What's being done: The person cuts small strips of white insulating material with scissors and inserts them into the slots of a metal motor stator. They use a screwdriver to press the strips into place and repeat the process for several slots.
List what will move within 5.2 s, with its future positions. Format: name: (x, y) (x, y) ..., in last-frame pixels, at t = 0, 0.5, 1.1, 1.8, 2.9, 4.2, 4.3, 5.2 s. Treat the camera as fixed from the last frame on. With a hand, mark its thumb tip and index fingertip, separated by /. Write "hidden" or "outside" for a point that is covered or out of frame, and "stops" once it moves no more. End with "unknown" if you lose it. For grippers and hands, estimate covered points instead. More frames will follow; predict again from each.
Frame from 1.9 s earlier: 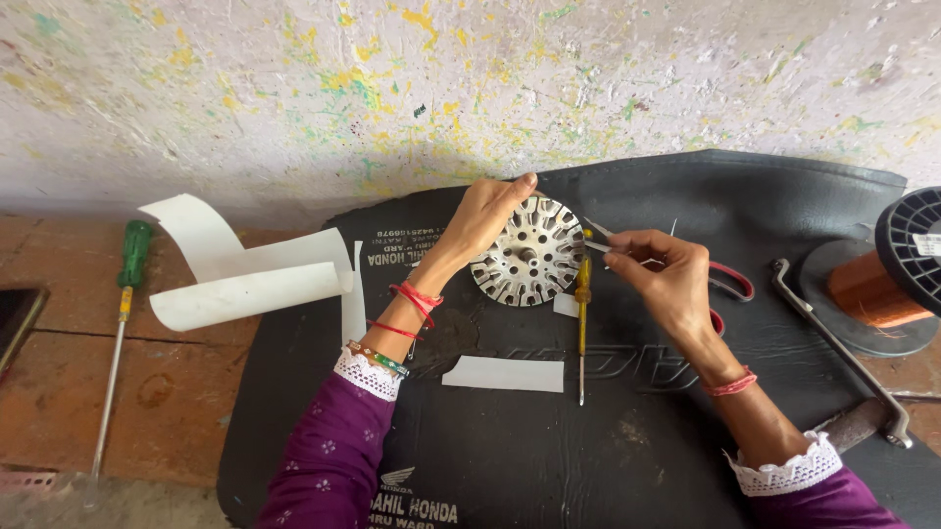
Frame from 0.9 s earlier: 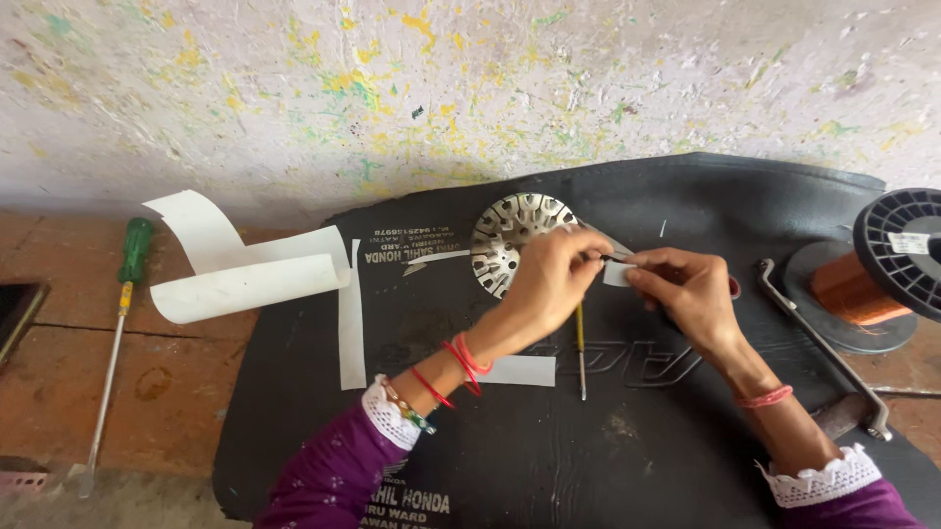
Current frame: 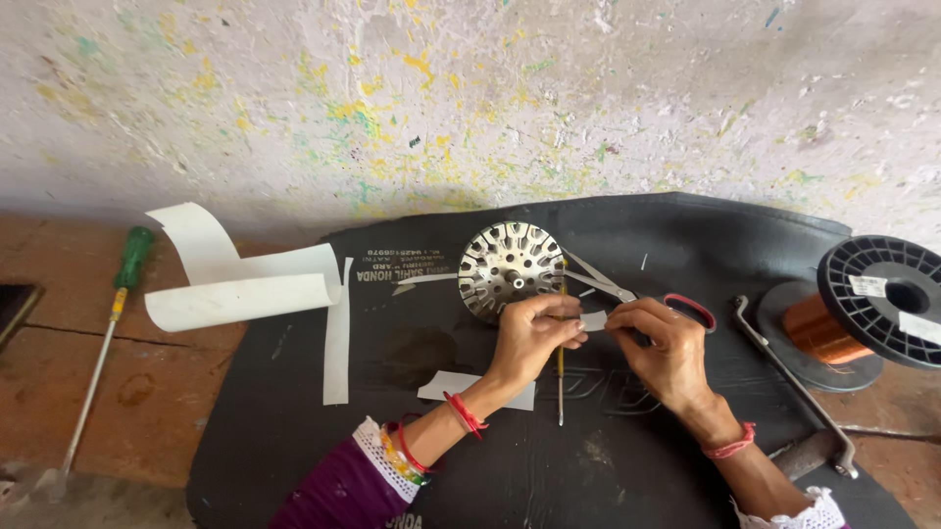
small white insulating piece: (593, 320) (587, 351) (593, 337) (593, 332) (590, 334) hidden hidden (596, 340)
left hand: (575, 322)/(578, 303) (576, 342)/(582, 314) (588, 329)/(591, 321) (583, 325)/(579, 324) (578, 333)/(580, 327) (576, 340)/(582, 337) (580, 340)/(582, 339) (579, 350)/(574, 351)
right hand: (611, 326)/(610, 318) (606, 339)/(598, 333) (606, 334)/(601, 322) (596, 345)/(598, 320) (594, 345)/(596, 328) (603, 344)/(598, 342) (602, 347)/(597, 340) (620, 324)/(612, 306)

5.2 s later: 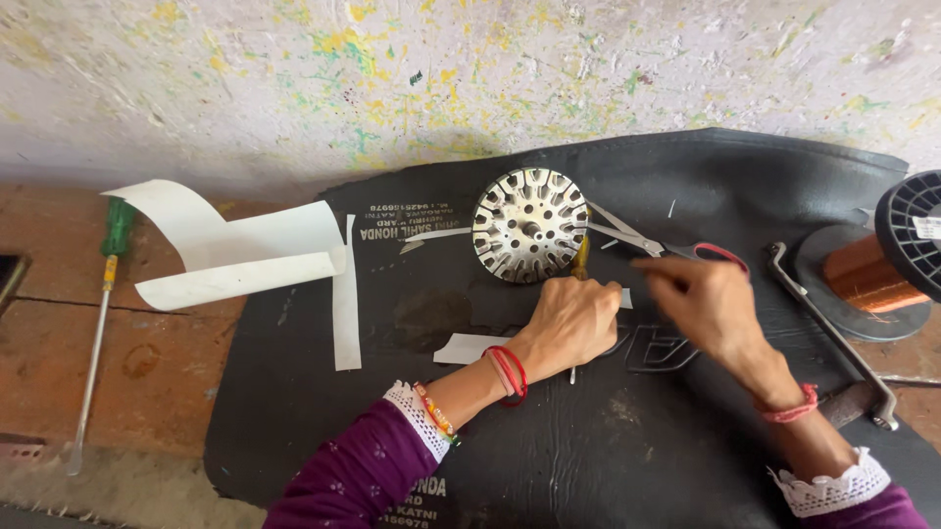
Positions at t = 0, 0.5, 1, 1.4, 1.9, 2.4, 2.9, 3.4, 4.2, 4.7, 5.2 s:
small white insulating piece: (623, 298) (620, 296) (625, 303) (614, 282) (610, 280) (614, 282) (609, 282) (616, 282) (614, 275) (611, 281) (614, 290)
scissors with red and black handles: (665, 253) (669, 249) (678, 247) (683, 261) stops
left hand: (606, 309)/(600, 311) (624, 305)/(607, 294) (616, 297)/(619, 294) (606, 276)/(602, 275) (600, 273)/(591, 278) (617, 289)/(610, 273) (602, 271)/(605, 266) (608, 279)/(609, 272) (609, 273)/(613, 262) (602, 274)/(609, 268) (603, 280)/(612, 277)
right hand: (652, 281)/(643, 261) (662, 256)/(668, 239) (665, 251)/(679, 229) (631, 285)/(628, 274) (628, 284)/(624, 269) (635, 281)/(629, 272) (624, 282)/(628, 271) (634, 275)/(632, 264) (621, 283)/(619, 270) (627, 281)/(621, 267) (635, 279)/(619, 283)

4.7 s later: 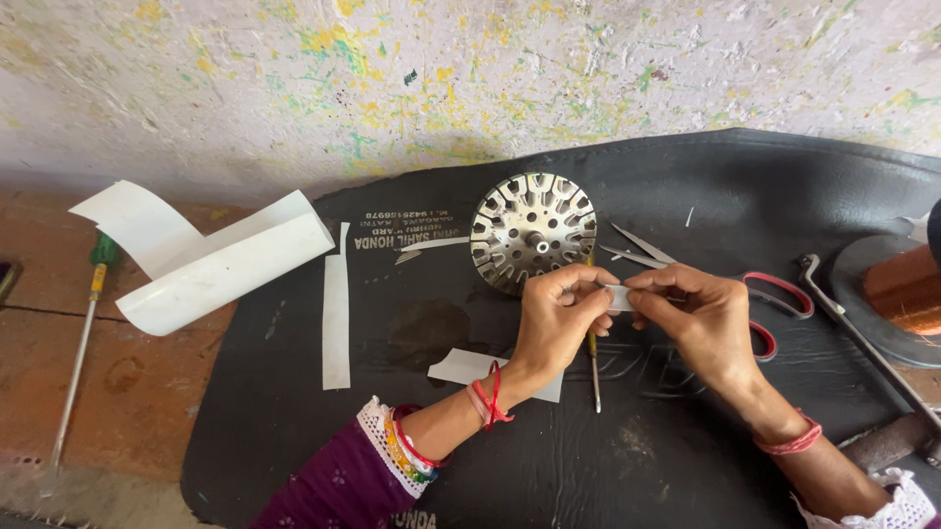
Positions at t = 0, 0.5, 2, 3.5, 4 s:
left hand: (609, 290)/(617, 284) (610, 297)/(620, 294) (615, 325)/(600, 304) (602, 310)/(590, 315) (609, 315)/(593, 313)
right hand: (636, 298)/(629, 282) (645, 295)/(627, 299) (630, 311)/(626, 293) (640, 322)/(620, 304) (634, 318)/(619, 301)

